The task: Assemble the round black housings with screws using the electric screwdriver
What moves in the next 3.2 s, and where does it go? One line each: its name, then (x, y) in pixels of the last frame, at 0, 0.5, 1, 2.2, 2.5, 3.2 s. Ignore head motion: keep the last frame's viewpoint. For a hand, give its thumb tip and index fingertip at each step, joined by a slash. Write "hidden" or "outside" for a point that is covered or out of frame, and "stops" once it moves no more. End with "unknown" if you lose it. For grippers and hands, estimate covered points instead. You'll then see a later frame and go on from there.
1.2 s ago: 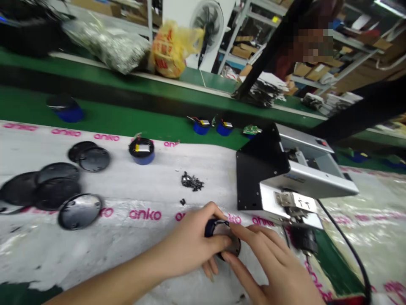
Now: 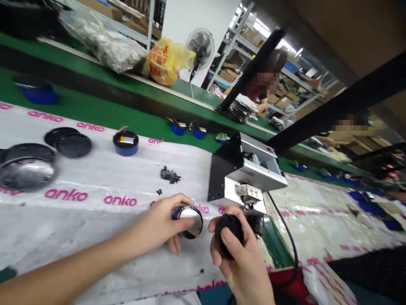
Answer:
round blue and black housing: (185, 220) (186, 219) (182, 221) (175, 219) (177, 216) (203, 214)
round black cover: (228, 236) (223, 236) (211, 235) (189, 223) (189, 220) (206, 218)
black electric screwdriver: (256, 225) (256, 225) (256, 225) (256, 225) (256, 225) (323, 209)
left hand: (199, 219)/(197, 210) (198, 216)/(191, 209) (193, 218)/(180, 211) (173, 222)/(190, 209) (191, 221)/(190, 212) (221, 215)/(210, 210)
right hand: (222, 223)/(224, 216) (217, 250)/(224, 213) (205, 252)/(215, 213) (191, 235)/(188, 206) (183, 238)/(184, 203) (326, 205)/(299, 190)

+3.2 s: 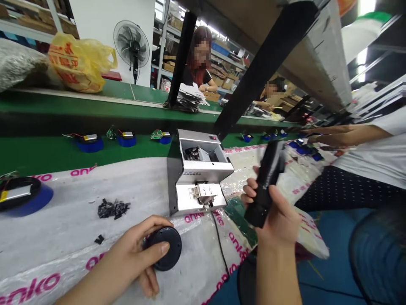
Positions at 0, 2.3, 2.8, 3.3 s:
round black cover: (165, 248) (160, 241) stops
black electric screwdriver: (265, 185) (290, 155) (228, 194) (236, 192)
left hand: (176, 239)/(172, 231) (166, 257)/(166, 214) (169, 269)/(170, 225) (167, 259)/(168, 230)
right hand: (264, 182)/(244, 173) (292, 178)/(249, 162) unknown

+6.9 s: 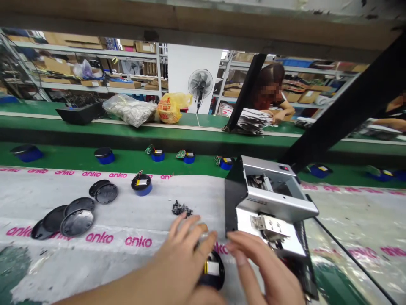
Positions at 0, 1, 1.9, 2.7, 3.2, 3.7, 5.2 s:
round blue and black housing: (211, 271) (204, 268) (204, 268) (204, 268) (205, 270) (205, 271) (202, 262)
round grey circuit board: hidden (199, 241) (194, 238) (200, 241) hidden hidden (209, 261)
left hand: (212, 268)/(214, 231) (195, 220)/(196, 224) (193, 219)/(195, 220) (198, 229)/(198, 225) (209, 261)/(205, 234) outside/(220, 248) (214, 258)/(216, 249)

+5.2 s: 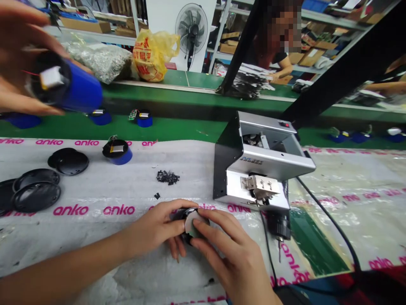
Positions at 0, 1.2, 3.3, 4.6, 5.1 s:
round black cover: (37, 197) (37, 197) (157, 252) (225, 240) (216, 243)
left hand: (199, 221)/(202, 211) (192, 218)/(199, 205) (184, 212)/(183, 206) (200, 224)/(192, 216) (199, 228)/(189, 216)
right hand: (198, 237)/(193, 224) (201, 236)/(190, 221) (165, 261)/(113, 228) (211, 255)/(227, 222) (202, 261)/(216, 222)

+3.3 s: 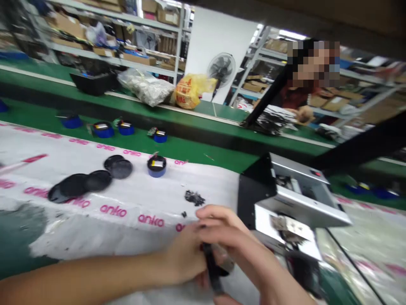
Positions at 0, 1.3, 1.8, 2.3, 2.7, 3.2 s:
round blue and black housing: (219, 257) (216, 252) (214, 254) (208, 249) stops
round black cover: (211, 267) (256, 276) (246, 277) (220, 256) (219, 257) (218, 259)
left hand: (216, 237)/(212, 230) (230, 253)/(219, 242) (229, 257)/(216, 241) (213, 249)/(224, 236) (210, 251)/(226, 236) (222, 261)/(225, 244)
right hand: (216, 277)/(195, 235) (241, 289)/(261, 258) (230, 294)/(251, 255) (213, 273)/(217, 233) (214, 275)/(215, 235) (211, 272)/(213, 233)

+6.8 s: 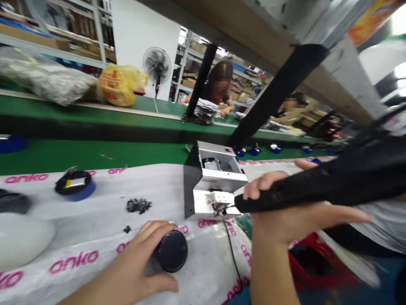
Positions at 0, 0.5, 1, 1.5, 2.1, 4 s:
black electric screwdriver: (317, 186) (297, 212) (250, 205) (271, 197) (295, 189) hidden
right hand: outside/(297, 162) (311, 232)/(255, 184) (229, 240)/(190, 191) unknown

